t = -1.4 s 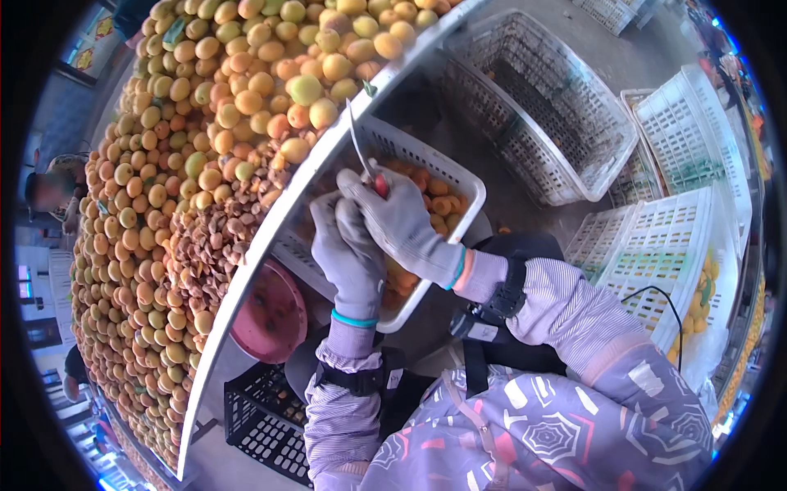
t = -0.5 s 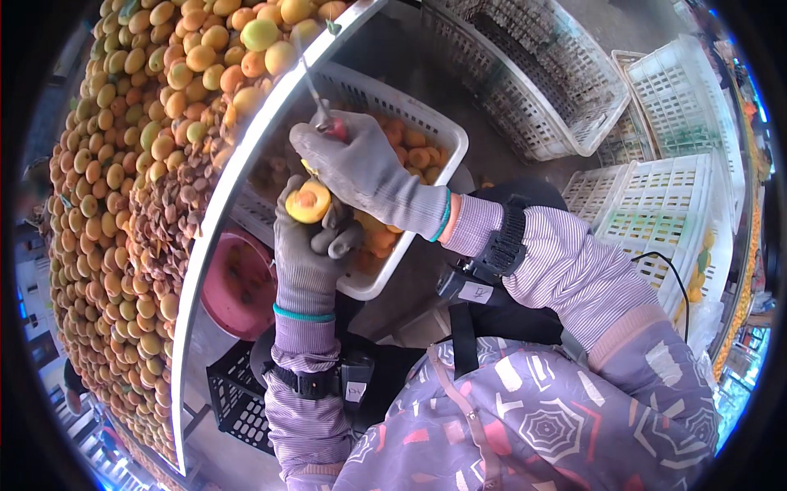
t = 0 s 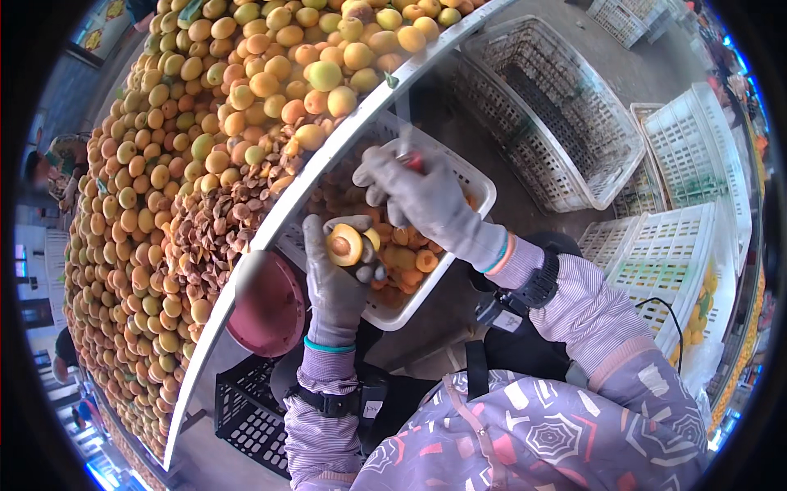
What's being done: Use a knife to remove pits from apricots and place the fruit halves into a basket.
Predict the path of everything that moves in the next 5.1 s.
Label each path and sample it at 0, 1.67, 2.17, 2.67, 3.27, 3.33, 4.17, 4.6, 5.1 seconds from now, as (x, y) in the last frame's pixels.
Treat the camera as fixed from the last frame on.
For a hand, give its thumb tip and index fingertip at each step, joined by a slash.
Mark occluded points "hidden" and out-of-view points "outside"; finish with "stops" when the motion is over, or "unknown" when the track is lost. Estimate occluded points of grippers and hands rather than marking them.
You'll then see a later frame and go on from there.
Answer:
red-handled curved knife: (409, 157) (435, 147) (435, 166) (440, 160) (440, 150) (441, 151) (440, 154) (436, 153) (458, 134)
yellow apricot half with pit: (343, 244) (399, 257) (392, 246) (402, 244) (401, 245) (404, 242) (401, 235) (387, 232) (347, 251)
left hand: (310, 221)/(365, 227) (377, 224)/(405, 243) (356, 216)/(401, 236) (365, 215)/(407, 234) (372, 213)/(406, 230) (371, 212)/(406, 226) (390, 225)/(393, 217) (400, 228)/(391, 212) (345, 238)/(354, 233)
right hand: (368, 161)/(378, 186) (398, 150)/(398, 177) (420, 126)/(424, 160) (422, 124)/(418, 157) (414, 130)/(412, 163) (416, 131)/(412, 162) (415, 129)/(413, 150) (411, 129)/(410, 153) (438, 107)/(428, 134)

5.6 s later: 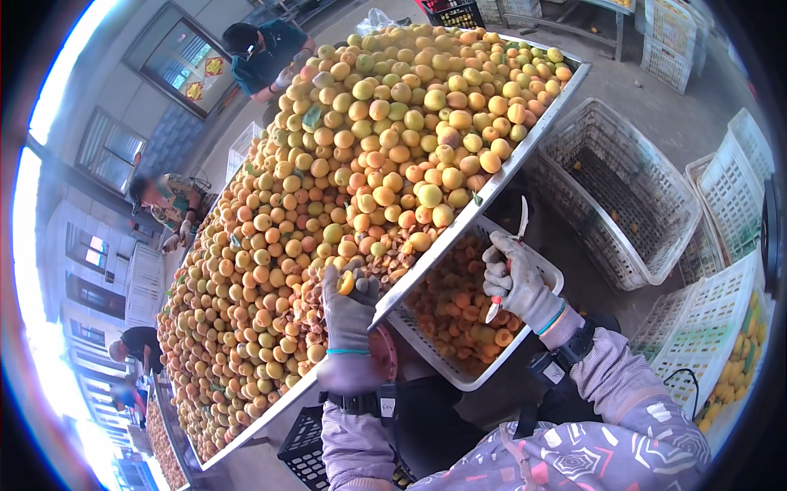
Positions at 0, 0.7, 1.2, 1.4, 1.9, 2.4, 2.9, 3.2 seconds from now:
red-handled curved knife: (515, 249) (509, 263) (495, 275) (507, 277) (478, 279) (471, 279) (463, 280) (475, 290)
orange apricot: hidden hidden hidden hidden hidden hidden (411, 271) (448, 283)
left hand: (324, 267)/(353, 265) (365, 266)/(368, 259) (310, 249)/(305, 235) (309, 244)/(304, 239) (311, 235)/(304, 227) (367, 235)/(360, 220) (431, 277)/(422, 258) (452, 293)/(443, 266)
right hand: (497, 234)/(493, 258) (492, 249)/(488, 276) (478, 277)/(478, 302) (483, 282)/(479, 304) (458, 287)/(453, 308) (451, 291)/(445, 305) (453, 289)/(451, 293) (458, 305)/(459, 311)

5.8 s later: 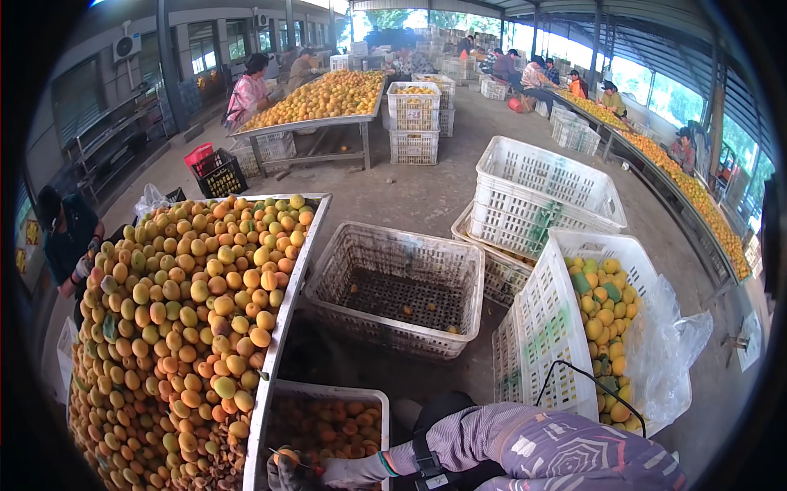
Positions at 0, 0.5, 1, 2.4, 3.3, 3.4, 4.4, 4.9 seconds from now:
red-handled curved knife: (312, 466) (321, 473) (320, 464) (307, 409) (309, 401) (308, 401) (315, 399) (316, 401)
orange apricot: (285, 458) (290, 459) (282, 465) (338, 476) (333, 468) (330, 471) (266, 472) (302, 455)
left hand: (285, 463)/(291, 454) (282, 466)/(285, 452) (271, 474)/(268, 457) (341, 470)/(317, 450) (329, 461)/(339, 452) (328, 463)/(335, 453) (259, 457)/(255, 456) (280, 452)/(264, 445)
right hand: (326, 483)/(332, 488) outside (320, 484)/outside (285, 419)/(287, 432) (296, 405)/(286, 422) (294, 404)/(285, 421) (300, 400)/(295, 418) (301, 404)/(297, 424)

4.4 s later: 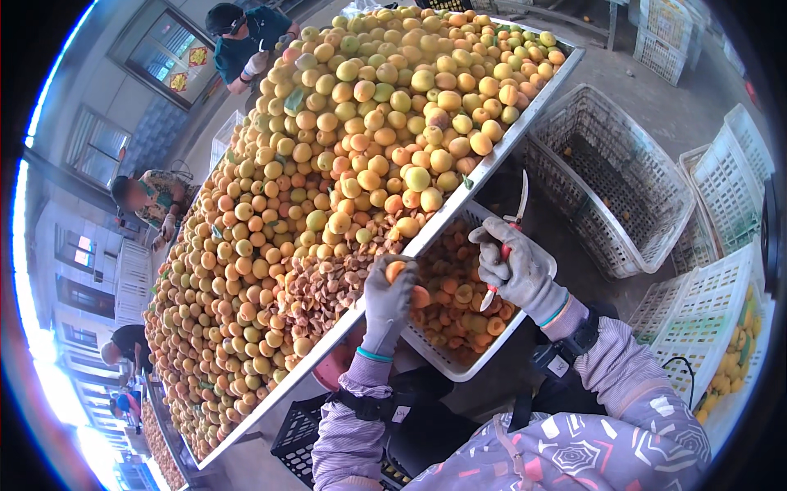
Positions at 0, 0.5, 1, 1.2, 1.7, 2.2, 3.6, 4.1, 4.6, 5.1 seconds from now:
red-handled curved knife: (513, 231) (511, 233) (489, 252) (485, 257) (460, 285) (456, 313) (456, 318) (459, 315) (462, 309) (460, 316)
orange apricot: (406, 282) (455, 282) hidden hidden hidden hidden hidden hidden hidden hidden
yellow apricot: hidden hidden (335, 221) (337, 221) (412, 292) (427, 299) (430, 297) (433, 290) stops
left hand: (408, 264)/(405, 262) (436, 268)/(423, 254) (349, 233)/(335, 208) (352, 226)/(332, 204) (410, 297)/(412, 270) (427, 309)/(425, 277) (432, 303)/(439, 279) (442, 301)/(429, 270) (440, 293)/(445, 273) (435, 287)/(448, 282)
right hand: (496, 224)/(480, 241) (493, 229)/(478, 247) (469, 256)/(460, 277) (464, 262)/(457, 283) (441, 298)/(450, 306) (443, 333)/(454, 340) (442, 345)/(436, 339) (447, 344)/(447, 350) (468, 353)/(445, 350) (451, 345)/(442, 350)

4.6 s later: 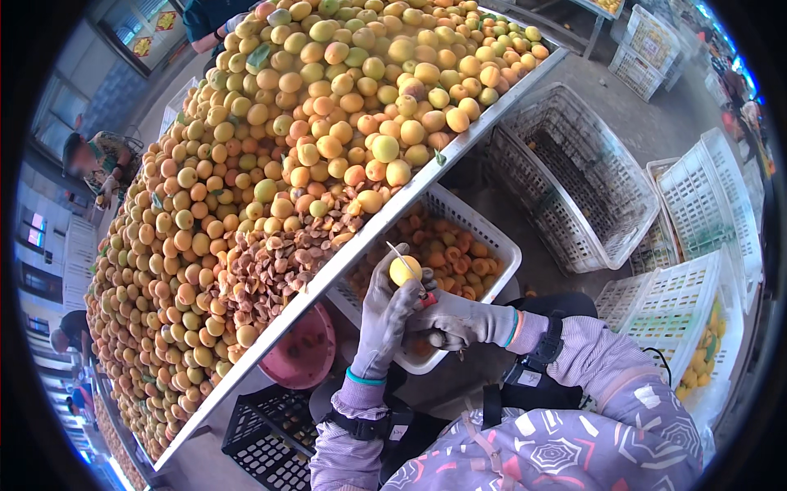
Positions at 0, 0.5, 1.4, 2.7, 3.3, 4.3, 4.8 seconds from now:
red-handled curved knife: (425, 296) (424, 304) (425, 313) (408, 299) (406, 301) (408, 286) (411, 295)
yellow apricot: (405, 270) (403, 275) (410, 282) (402, 282) (391, 279) (406, 271) (403, 277)
left hand: (410, 276)/(411, 255) (400, 270)/(411, 266) (409, 276)/(424, 275) (402, 265)/(412, 258) (399, 267)/(402, 256) (426, 285)/(425, 271) (408, 261)/(424, 256)
right hand: (433, 345)/(407, 341) (414, 336)/(404, 341) (412, 346)/(409, 369) (401, 335)/(394, 345) (399, 347)/(388, 358) (439, 309)/(432, 302) (403, 319)/(412, 330)

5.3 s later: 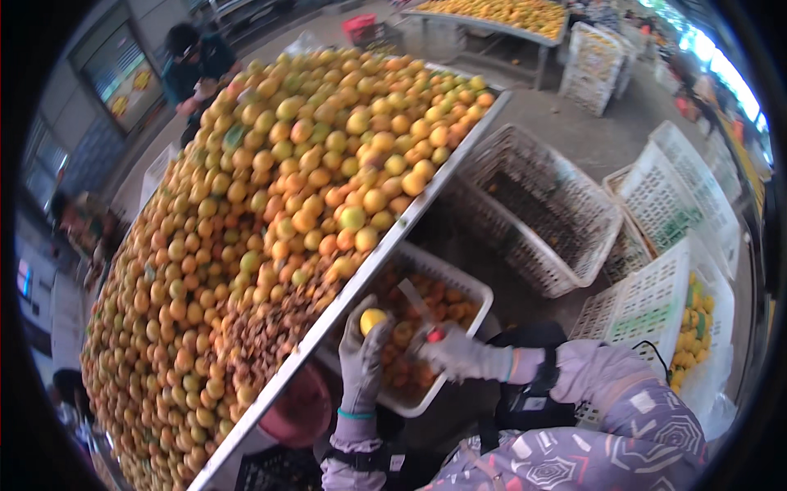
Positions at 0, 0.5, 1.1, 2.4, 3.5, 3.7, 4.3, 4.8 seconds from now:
red-handled curved knife: (432, 330) (412, 301) (414, 307) (384, 315) (408, 287) (404, 293) (424, 281) (426, 278)
yellow apricot: (373, 322) (393, 336) (400, 339) hidden (356, 346) (354, 348) (397, 349) (401, 352)
yellow apricot half: hidden hidden hidden hidden (400, 322) (386, 338) hidden hidden
left hand: (385, 325)/(373, 305) (412, 345)/(380, 317) (424, 341)/(394, 324) (369, 324)/(386, 322) (332, 332)/(376, 332) (330, 336)/(373, 334) (375, 335)/(401, 348) (377, 336)/(402, 350)
right hand: (418, 349)/(415, 354) (391, 305)/(382, 312) (393, 308)/(390, 318) (376, 315)/(384, 321) (390, 291)/(385, 305) (377, 302)/(383, 312) (392, 317)/(377, 289) (407, 269)/(400, 289)

